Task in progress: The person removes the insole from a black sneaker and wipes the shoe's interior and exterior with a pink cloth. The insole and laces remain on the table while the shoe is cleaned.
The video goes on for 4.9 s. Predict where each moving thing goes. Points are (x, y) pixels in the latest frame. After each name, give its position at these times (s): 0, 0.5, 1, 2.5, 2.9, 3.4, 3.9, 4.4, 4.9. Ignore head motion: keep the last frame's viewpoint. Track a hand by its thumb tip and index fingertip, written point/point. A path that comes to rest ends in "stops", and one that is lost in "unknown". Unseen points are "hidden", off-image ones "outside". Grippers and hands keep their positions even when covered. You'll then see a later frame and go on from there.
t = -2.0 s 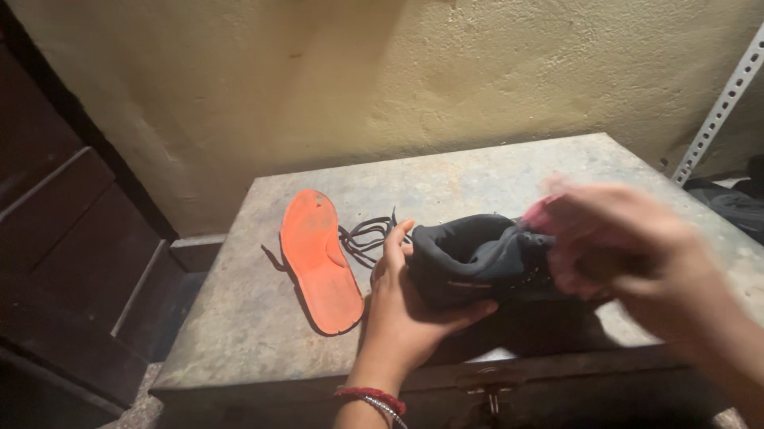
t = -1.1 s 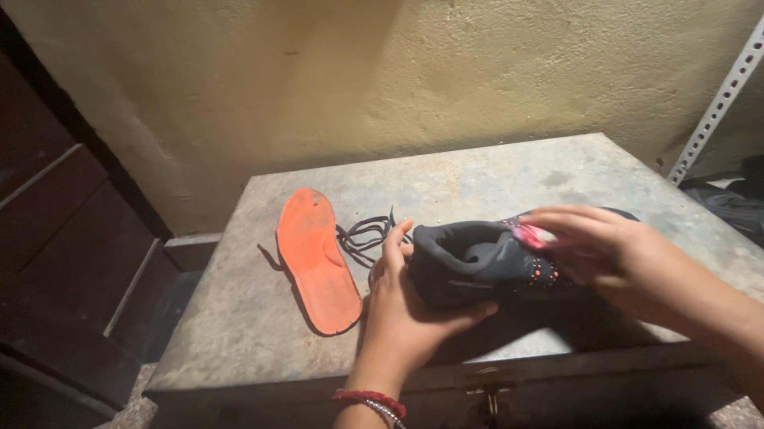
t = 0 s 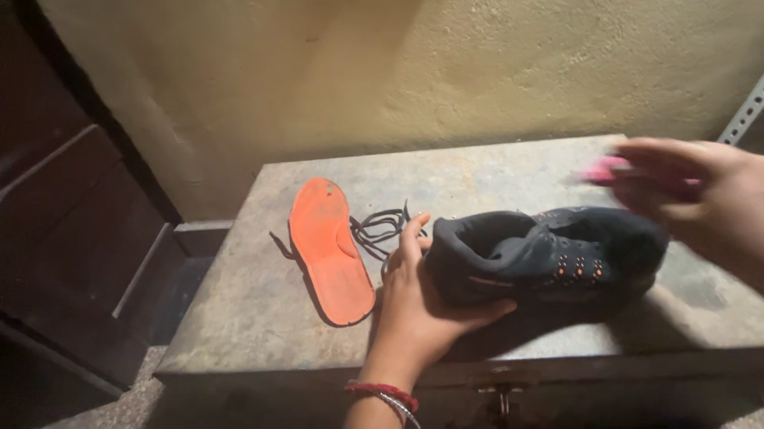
pink cloth: (633, 176) (565, 239) (609, 194) (599, 230) (612, 214) (627, 196) (462, 218) (616, 186) (594, 208)
left hand: (512, 310)/(419, 213) (510, 311)/(417, 214) (510, 310)/(417, 213) (511, 307)/(418, 210) (509, 307)/(420, 213) (512, 309)/(419, 212) (518, 305)/(395, 205) (517, 309)/(399, 201) (520, 305)/(406, 198)
right hand: (625, 195)/(612, 169) (592, 264)/(552, 244) (631, 232)/(602, 210) (611, 249)/(584, 228) (639, 216)/(609, 199) (636, 198)/(623, 189) (482, 213)/(483, 225) (615, 185)/(620, 190) (615, 227)/(598, 199)

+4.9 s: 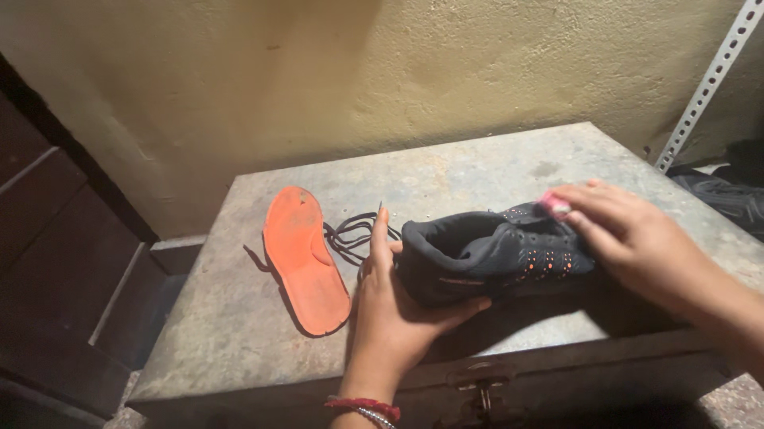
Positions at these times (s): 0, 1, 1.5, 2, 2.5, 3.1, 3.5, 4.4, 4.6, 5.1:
pink cloth: (554, 205) (432, 223) (539, 199) (553, 248) (520, 295) (623, 207) (581, 212) (430, 220) (484, 218) (480, 204)
left hand: (486, 306)/(371, 208) (485, 307)/(410, 219) (483, 308)/(354, 213) (482, 313)/(371, 207) (475, 318)/(408, 224) (479, 312)/(396, 224) (481, 313)/(400, 225) (482, 316)/(364, 216) (481, 315)/(368, 214) (481, 315)/(371, 218)
right hand: (574, 222)/(557, 196) (432, 221)/(436, 231) (555, 206)/(541, 193) (561, 313)/(560, 236) (543, 320)/(515, 298) (571, 252)/(563, 200) (559, 255)/(542, 216) (423, 235)/(418, 223) (477, 229)/(468, 218) (461, 215)/(475, 213)

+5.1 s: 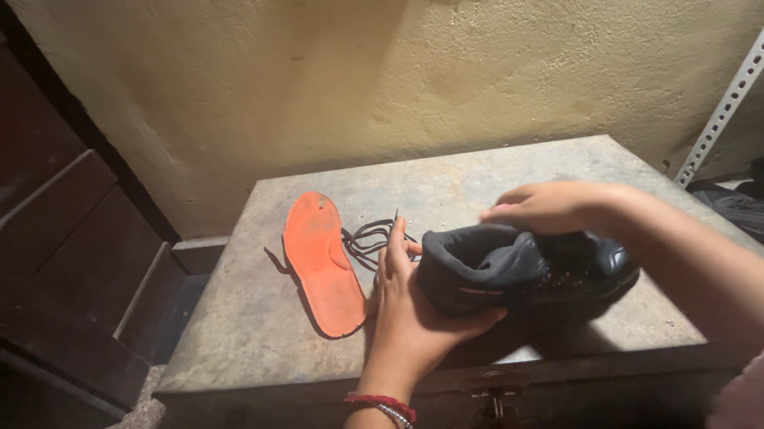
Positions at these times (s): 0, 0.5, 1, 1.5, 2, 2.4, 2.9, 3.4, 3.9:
black sneaker: (530, 269) (524, 268) (594, 236) (535, 242) (542, 263) (533, 267) (530, 266) stops
pink cloth: (501, 209) (465, 241) (411, 289) (469, 293) (661, 149) (552, 217) (557, 215) (519, 212) (467, 225)
left hand: (502, 319)/(393, 219) (501, 313)/(384, 216) (510, 304)/(485, 241) (477, 303)/(453, 245) (509, 317)/(466, 250) (506, 316)/(461, 249) (504, 316)/(462, 250) (502, 320)/(450, 248) (503, 321)/(398, 226)
right hand: (482, 219)/(495, 217) (402, 236)/(406, 248) (433, 299)/(361, 251) (537, 344)/(480, 322) (659, 179)/(639, 142) (559, 234)/(532, 211) (552, 221)/(544, 206) (524, 220)/(519, 206) (452, 212)/(450, 240)

